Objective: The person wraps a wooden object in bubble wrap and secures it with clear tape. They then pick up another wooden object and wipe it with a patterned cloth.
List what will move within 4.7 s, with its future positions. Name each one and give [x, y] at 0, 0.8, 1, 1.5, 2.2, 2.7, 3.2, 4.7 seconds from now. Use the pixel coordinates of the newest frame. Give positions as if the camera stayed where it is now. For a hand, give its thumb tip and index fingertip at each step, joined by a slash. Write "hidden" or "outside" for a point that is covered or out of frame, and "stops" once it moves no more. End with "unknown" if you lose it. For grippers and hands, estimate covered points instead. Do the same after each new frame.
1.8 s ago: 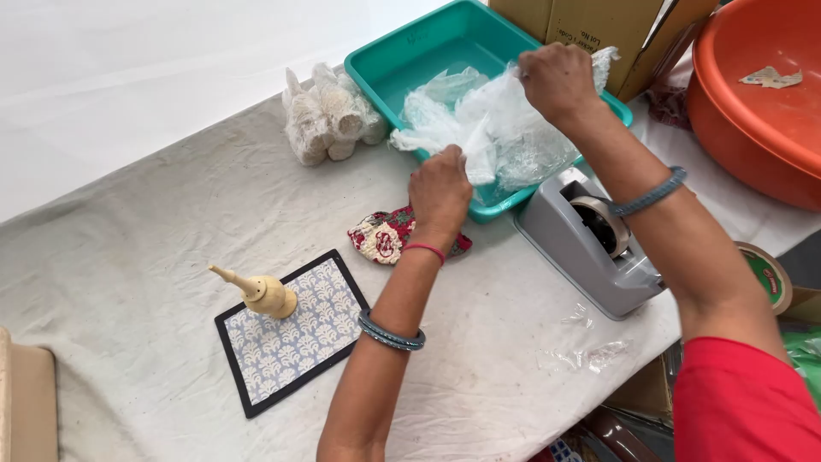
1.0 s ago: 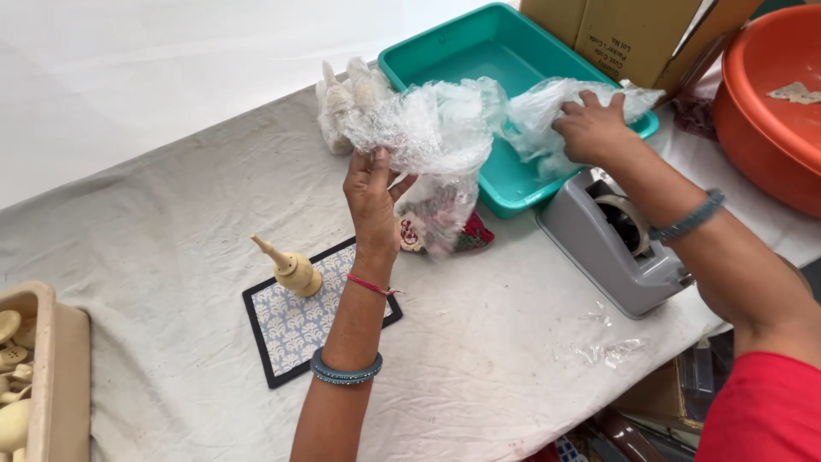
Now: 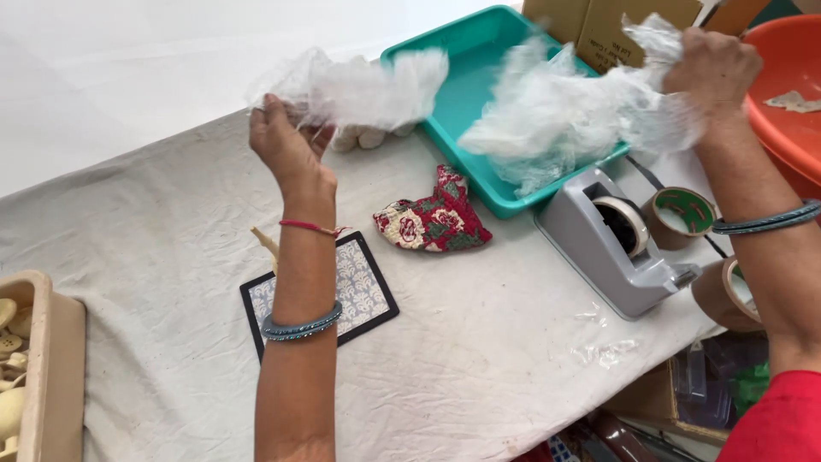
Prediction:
turned wooden sprinkler bottle: [269, 246] [269, 246] [269, 246] [269, 246] [269, 246] [269, 246] [269, 246] [314, 171]
single sheet of bubble wrap: [359, 90] [295, 285] [279, 288] [266, 308] [272, 306] [264, 318] [266, 321] [277, 304]
crumpled bunch of plastic wrap: [571, 113] [543, 121] [484, 128] stops
left hand: [269, 95]/[286, 98] [207, 243]/[209, 234] [185, 256]/[187, 250] [215, 322]/[171, 287] [159, 323]/[186, 312] [141, 336]/[179, 293] [222, 330]/[140, 308] [200, 348]/[144, 309]
right hand: [698, 61]/[696, 56] [557, 123]/[555, 85] [403, 193]/[396, 155] [283, 301]/[262, 251] [332, 242]/[319, 224] [252, 377]/[248, 339] [273, 394]/[256, 346] [324, 191]/[339, 144]

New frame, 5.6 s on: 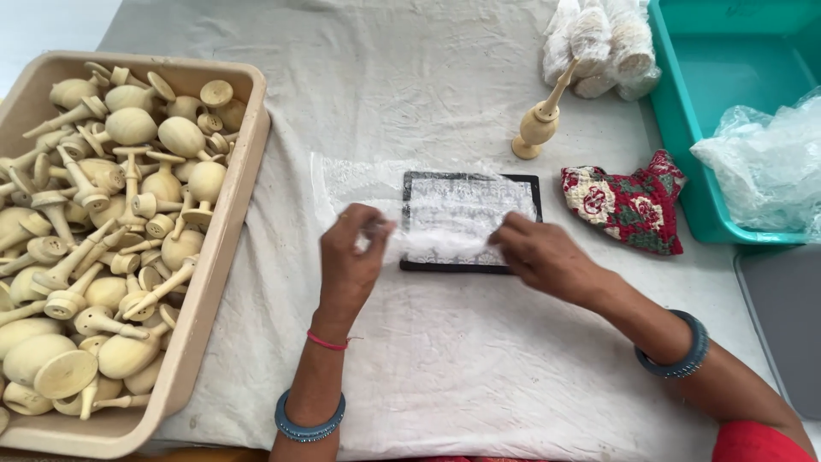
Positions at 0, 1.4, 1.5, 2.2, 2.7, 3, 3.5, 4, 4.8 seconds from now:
single sheet of bubble wrap: [430, 212] [465, 246] [465, 245] [464, 246] [468, 270] [460, 273] [462, 275] [464, 280] [468, 287]
left hand: [395, 227]/[388, 224] [410, 205]/[360, 170] [396, 188]/[359, 167] [358, 176]/[342, 161] [397, 205]/[406, 191] [387, 201]/[392, 198] [374, 193]/[376, 199] [346, 180]/[348, 189] [391, 183]/[394, 183]
right hand: [500, 255]/[495, 246] [469, 284]/[462, 227] [470, 281]/[463, 226] [470, 275]/[465, 225] [434, 211]/[430, 161] [449, 168]/[452, 171] [417, 201]/[429, 200] [436, 202]/[460, 204] [452, 194]/[465, 189]

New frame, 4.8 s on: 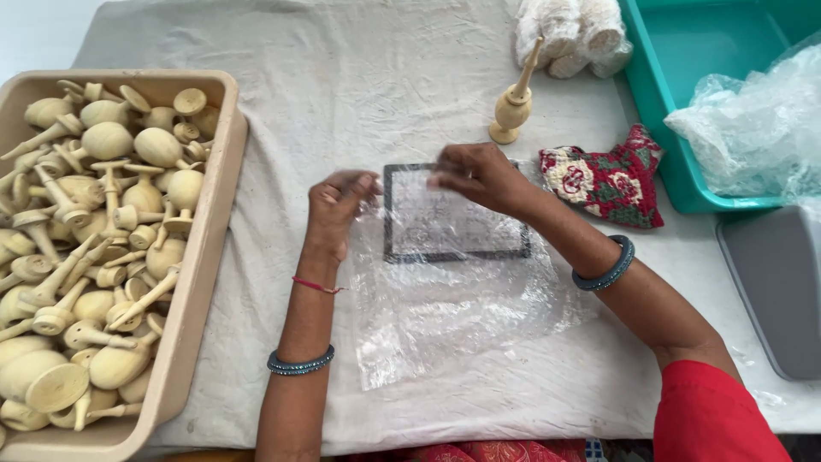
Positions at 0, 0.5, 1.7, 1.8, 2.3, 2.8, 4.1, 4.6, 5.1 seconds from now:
single sheet of bubble wrap: [455, 276] [471, 250] [472, 230] [469, 227] [462, 218] [459, 215] [459, 212] [462, 209] [465, 208]
left hand: [369, 178]/[372, 178] [354, 135]/[354, 156] [346, 138]/[345, 166] [341, 137]/[343, 162] [361, 214]/[334, 174] [393, 320]/[385, 281] [376, 266]/[376, 275] [348, 243]/[346, 255] [373, 272]/[368, 262]
right hand: [431, 185]/[444, 178] [504, 177]/[511, 174] [591, 140]/[606, 113] [583, 143]/[590, 116] [436, 230]/[431, 184] [435, 228]/[429, 184] [397, 289]/[397, 279] [403, 311]/[392, 301] [386, 292]/[386, 248]

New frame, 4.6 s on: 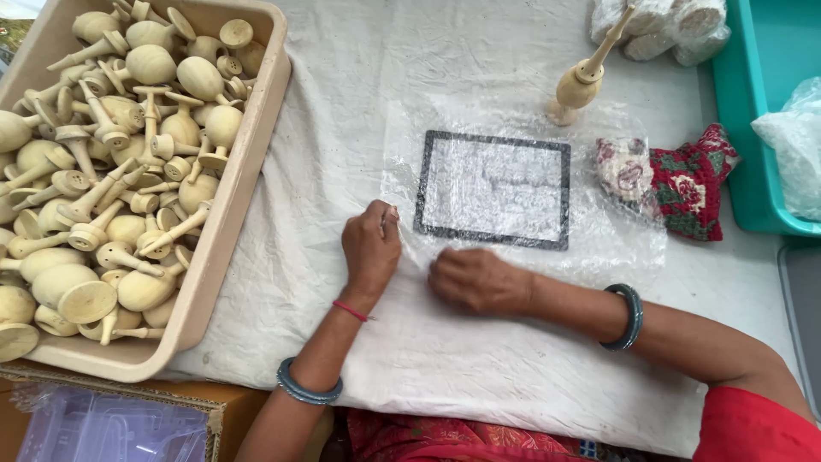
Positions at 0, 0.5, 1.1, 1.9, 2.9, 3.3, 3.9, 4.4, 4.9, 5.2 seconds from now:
single sheet of bubble wrap: [520, 193] [526, 192] [523, 185] [532, 203] [558, 227] [541, 225] [549, 226] [558, 228] [552, 225] [549, 225]
strip of clear tape: hidden hidden hidden hidden hidden [324, 263] [293, 246] [327, 222] hidden hidden
left hand: [393, 208]/[389, 220] [415, 243]/[412, 231] [412, 153]/[395, 190] [366, 129]/[359, 166] [414, 186]/[382, 158] [404, 197]/[386, 209] [332, 176]/[324, 196] [316, 216]/[307, 232] unknown
right hand: [438, 287]/[430, 275] [426, 266]/[433, 221] [413, 223]/[424, 223] [438, 266]/[454, 240] [461, 294]/[475, 233] [460, 249]/[459, 242] [481, 260]/[479, 256] [479, 266]/[484, 263] [460, 279]/[478, 267] [459, 280]/[476, 267]

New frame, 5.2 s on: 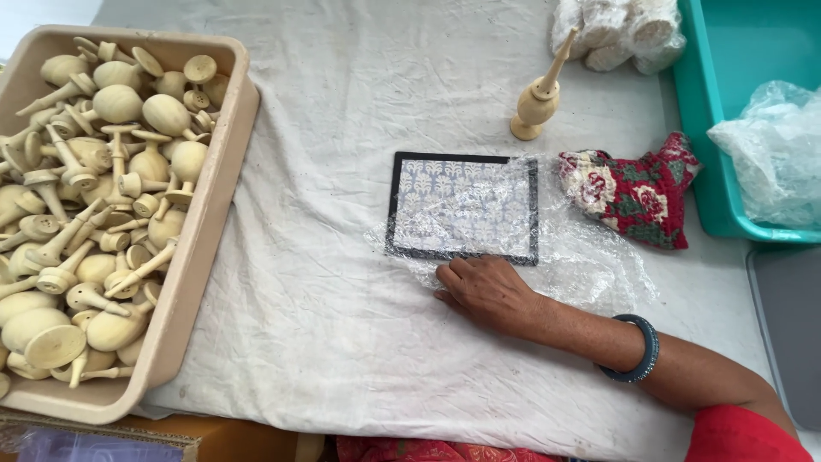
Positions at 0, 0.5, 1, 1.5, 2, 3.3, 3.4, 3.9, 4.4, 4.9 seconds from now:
single sheet of bubble wrap: [523, 239] [464, 227] [468, 225] [462, 226] [465, 228] [476, 235] [474, 239] [487, 239] [484, 222] [490, 223]
right hand: [438, 297]/[455, 283] [383, 279]/[381, 227] [490, 215]/[503, 170] [441, 260]/[439, 203] [450, 252]/[453, 203] [466, 239]/[474, 183] [474, 228]/[485, 173] [550, 189]/[554, 162] [566, 158]/[575, 152] [585, 151]/[587, 147]

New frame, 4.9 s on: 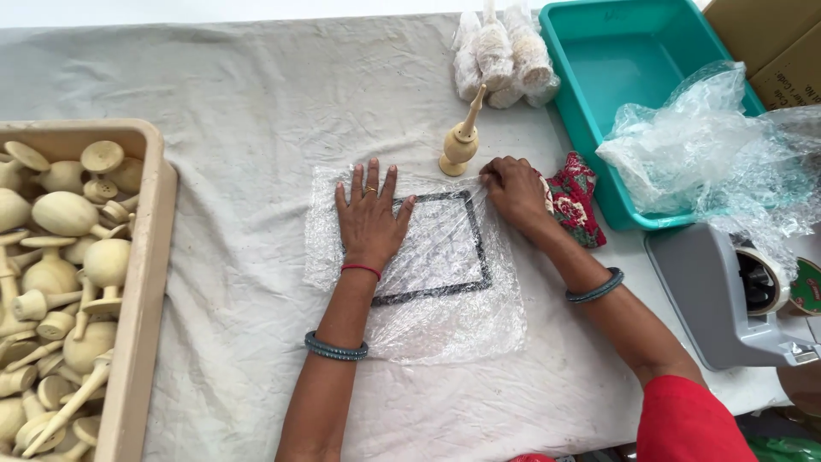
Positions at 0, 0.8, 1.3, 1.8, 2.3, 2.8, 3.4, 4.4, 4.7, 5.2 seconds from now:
turned wooden sprinkler bottle: [460, 142] [496, 140] [457, 226] [402, 248] [405, 247] [410, 250] [400, 245] [407, 238] [420, 227] [424, 211]
single sheet of bubble wrap: [417, 263] [397, 277] [397, 277] [397, 277] [397, 277] [394, 264] [380, 288] [389, 279] [389, 261] [398, 259]
left hand: [411, 196]/[391, 165] [274, 172]/[288, 141] [281, 168]/[295, 137] [223, 172]/[258, 138] [391, 251]/[395, 230] [420, 272]/[411, 232] [412, 275]/[398, 262] [392, 255]/[389, 216] [248, 225]/[242, 219] [313, 209]/[285, 181]
right hand: [487, 177]/[488, 172] [476, 144]/[510, 96] [441, 249]/[456, 196] [392, 267]/[396, 221] [401, 272]/[403, 207] [431, 176]/[443, 159] [405, 283]/[402, 270] [413, 263]/[411, 211] [426, 251]/[426, 201] [427, 238]/[432, 196]

